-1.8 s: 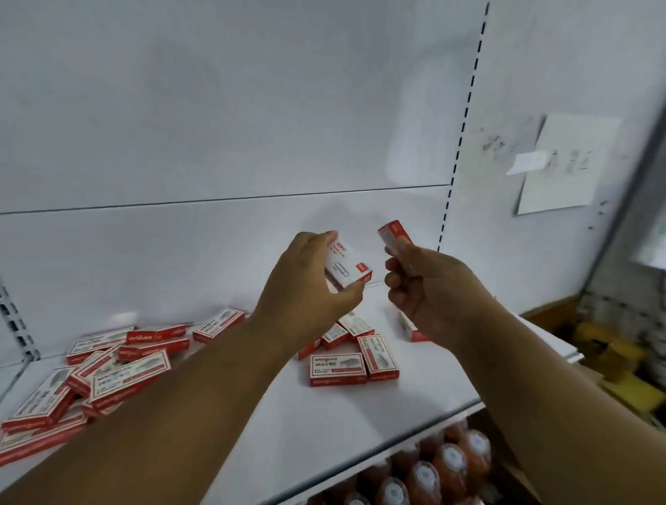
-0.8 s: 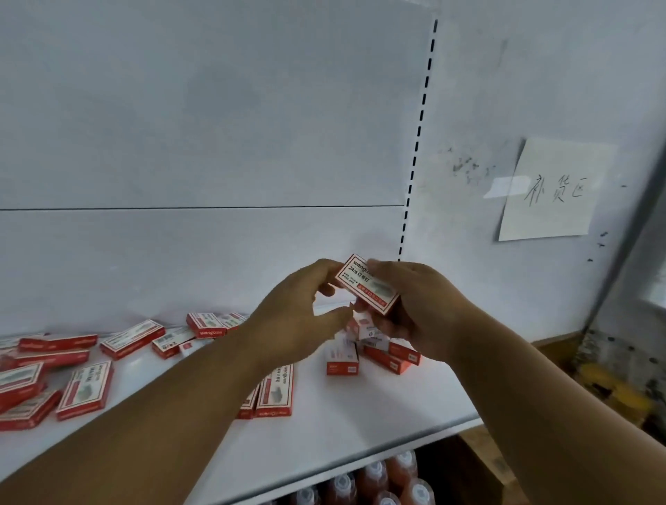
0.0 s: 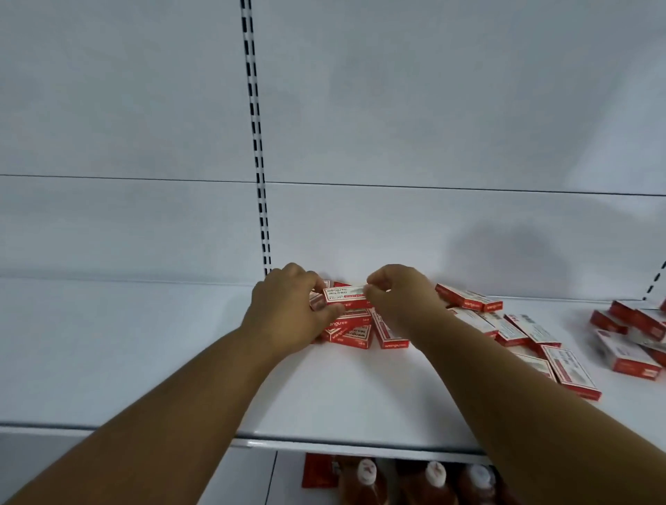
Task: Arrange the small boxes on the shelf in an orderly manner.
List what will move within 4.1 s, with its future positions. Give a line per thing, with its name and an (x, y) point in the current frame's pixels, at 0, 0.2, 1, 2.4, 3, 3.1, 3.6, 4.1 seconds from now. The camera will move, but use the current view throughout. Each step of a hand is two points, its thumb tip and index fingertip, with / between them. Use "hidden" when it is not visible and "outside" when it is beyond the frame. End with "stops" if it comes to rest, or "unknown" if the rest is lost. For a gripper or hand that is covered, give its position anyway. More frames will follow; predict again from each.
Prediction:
white box with red sides: hidden hidden (492, 263) (529, 257) (603, 275) (617, 273) (651, 290) (660, 302)
red and white staple box: hidden hidden (448, 301) (462, 246) (508, 268) (520, 270) (541, 276) (393, 278)
left hand: (345, 305)/(327, 287) (352, 304)/(337, 279) (451, 305)/(450, 288) (462, 262)/(458, 222) (520, 280)/(505, 256) (535, 282)/(518, 258) (554, 289)/(535, 264) (402, 292)/(389, 266)
right hand: (367, 281)/(366, 279) (403, 285)/(400, 291) (485, 291)/(497, 242) (515, 272)/(537, 224) (595, 285)/(616, 246) (623, 284)/(642, 253) (640, 296)/(660, 279) (456, 274)/(462, 255)

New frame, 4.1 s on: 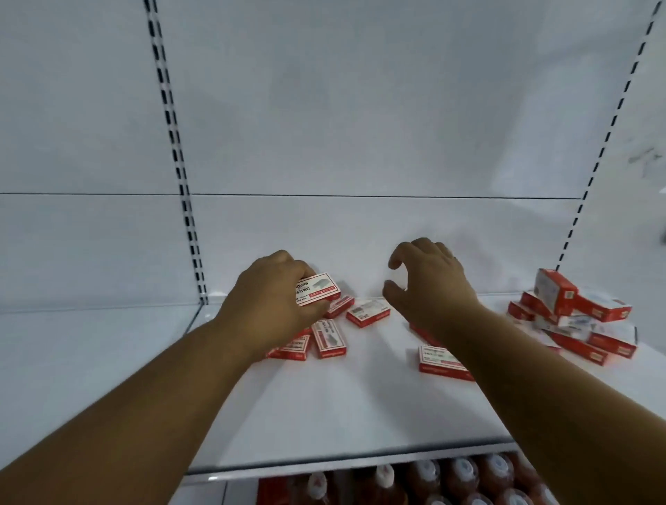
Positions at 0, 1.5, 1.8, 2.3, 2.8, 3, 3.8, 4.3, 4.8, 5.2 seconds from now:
red and white staple box: (316, 288) hidden hidden (279, 307) hidden hidden hidden hidden hidden hidden
red and white staple box: (445, 362) (427, 288) (420, 283) (375, 260) (253, 296) (251, 298) hidden hidden hidden (278, 332)
red and white staple box: (329, 337) (329, 337) (380, 299) (307, 237) hidden hidden hidden hidden hidden hidden
red and white staple box: (368, 310) (368, 310) (368, 310) (368, 310) (366, 311) (365, 312) (362, 313) (417, 236) (340, 299) (301, 360)
red and white staple box: (339, 304) (339, 304) (339, 304) (339, 304) hidden hidden hidden (350, 234) (296, 284) (261, 372)
left hand: (328, 302)/(315, 276) (337, 328)/(341, 318) (371, 304)/(365, 284) (308, 243)/(300, 243) (244, 289)/(247, 304) (239, 279)/(241, 288) (333, 304)/(335, 291) (360, 223)/(350, 217) (296, 279)/(305, 269) (262, 364)/(265, 343)
right hand: (378, 280)/(384, 261) (421, 265)/(415, 278) (422, 263)/(417, 267) (384, 257)/(389, 250) (267, 277)/(282, 286) (276, 268)/(288, 286) (360, 321)/(360, 298) (412, 220)/(404, 228) (335, 278)/(332, 285) (313, 328)/(323, 330)

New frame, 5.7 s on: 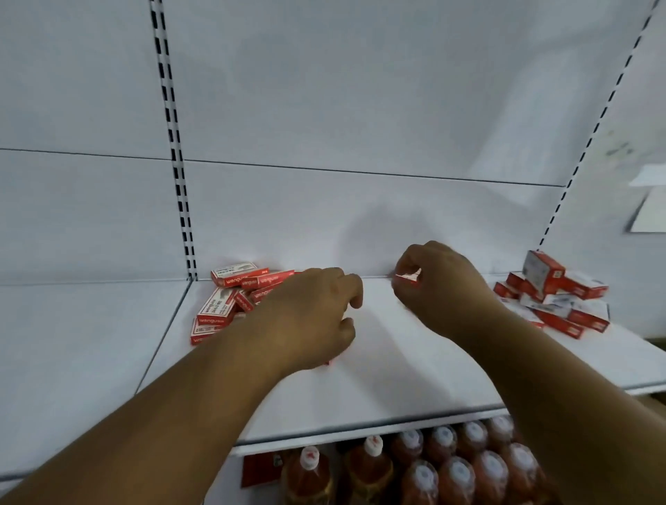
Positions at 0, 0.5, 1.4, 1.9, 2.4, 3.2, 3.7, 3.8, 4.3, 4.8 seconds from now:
red and white staple box: (436, 310) (436, 310) (427, 303) (312, 235) hidden hidden hidden hidden hidden hidden
red and white staple box: (486, 337) (486, 337) (477, 257) (380, 240) (327, 298) hidden hidden hidden (346, 302) (346, 302)
red and white staple box: (417, 279) (417, 279) (417, 279) (417, 279) (417, 279) (417, 279) (422, 276) (410, 239) (324, 200) (276, 245)
red and white staple box: (457, 303) (457, 303) (457, 303) (457, 303) (457, 303) (457, 303) (456, 276) (457, 247) (386, 225) (326, 249)
left hand: (358, 309)/(364, 293) (442, 308)/(449, 296) (428, 313)/(420, 291) (316, 258)/(295, 221) (306, 262)/(277, 274) (423, 265)/(423, 261) (421, 275)/(415, 253) (409, 255)/(403, 224) (321, 218)/(320, 181) (285, 255)/(273, 220)
right hand: (397, 277)/(397, 269) (464, 325)/(483, 313) (474, 246)/(471, 224) (360, 250)/(383, 211) (315, 270)/(330, 273) (452, 278)/(455, 267) (452, 278)/(460, 263) (453, 258)/(460, 235) (373, 244)/(386, 211) (308, 261)/(331, 220)

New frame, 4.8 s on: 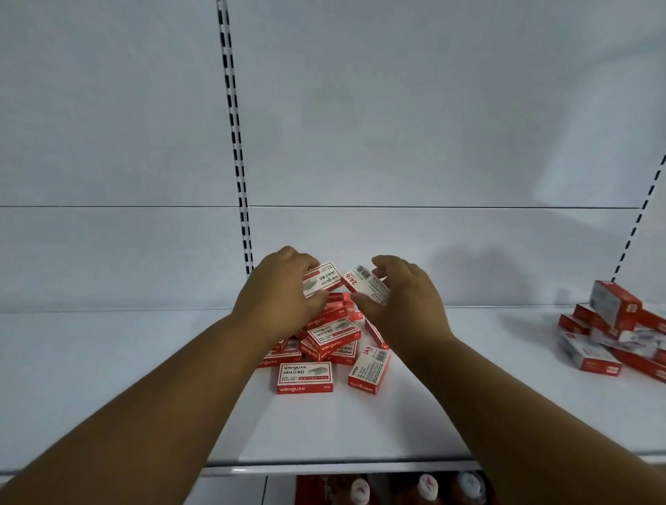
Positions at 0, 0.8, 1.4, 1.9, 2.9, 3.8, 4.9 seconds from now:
red and white staple box: (369, 369) (369, 369) (369, 369) (381, 368) (409, 368) (422, 376) (386, 401)
red and white staple box: (366, 282) (374, 332) (396, 319) (460, 347) (456, 358) (471, 390) (440, 398)
left hand: (329, 288)/(319, 256) (364, 301)/(378, 298) (381, 321)/(381, 320) (393, 355)/(388, 333) (394, 381)/(401, 359) (430, 387)/(423, 363) (394, 413)/(398, 380)
right hand: (350, 293)/(372, 255) (406, 306)/(404, 308) (408, 308)/(405, 314) (463, 327)/(455, 330) (440, 363)/(435, 346) (437, 359)/(443, 362) (446, 417)/(440, 386)

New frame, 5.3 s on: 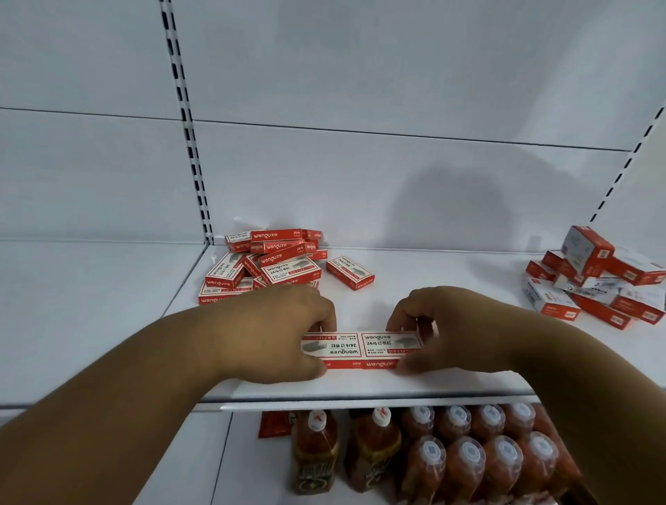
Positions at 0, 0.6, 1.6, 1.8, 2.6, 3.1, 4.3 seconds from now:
red and white staple box: (290, 272) (290, 272) (288, 277) (305, 263) (399, 312) (390, 320) (374, 327)
red and white staple box: (333, 350) (319, 356) stops
red and white staple box: hidden hidden (251, 320) (254, 293) (329, 317) (330, 322) (316, 328)
left hand: (338, 365)/(345, 331) (310, 333)/(325, 303) (249, 335)/(244, 306) (255, 311)/(250, 275) (336, 330)/(328, 306) (328, 379)/(334, 289) (325, 337)/(328, 286)
right hand: (387, 366)/(384, 336) (359, 336)/(357, 314) (289, 297)/(296, 268) (310, 279)/(323, 251) (402, 321)/(396, 302) (394, 354)/(386, 312) (365, 321)/(369, 298)

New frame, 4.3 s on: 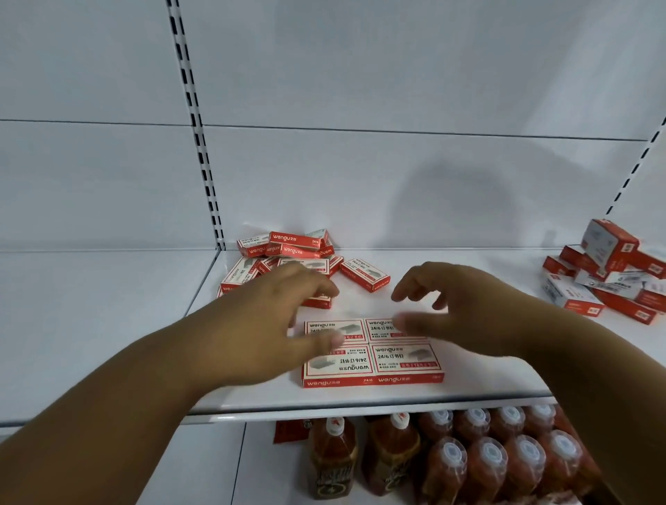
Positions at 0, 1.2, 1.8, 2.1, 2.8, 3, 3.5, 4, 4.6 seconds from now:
red and white staple box: (364, 274) (368, 243) (401, 310) (396, 289) (394, 304) stops
red and white staple box: (304, 267) (320, 250) (343, 309) (348, 297) (337, 308) stops
left hand: (350, 342)/(348, 289) (330, 266)/(331, 228) (360, 323)/(361, 297) (362, 310)/(361, 285) (309, 279)/(341, 277) (304, 295)/(335, 269) (294, 300)/(311, 278) (302, 295)/(304, 276) (315, 290)/(318, 251)
right hand: (389, 323)/(390, 300) (370, 264)/(367, 232) (406, 321)/(393, 300) (395, 298)/(387, 281) (376, 289)/(365, 289) (347, 279)/(343, 287) (315, 284)/(330, 281) (310, 286)/(328, 286) (341, 264)/(346, 261)

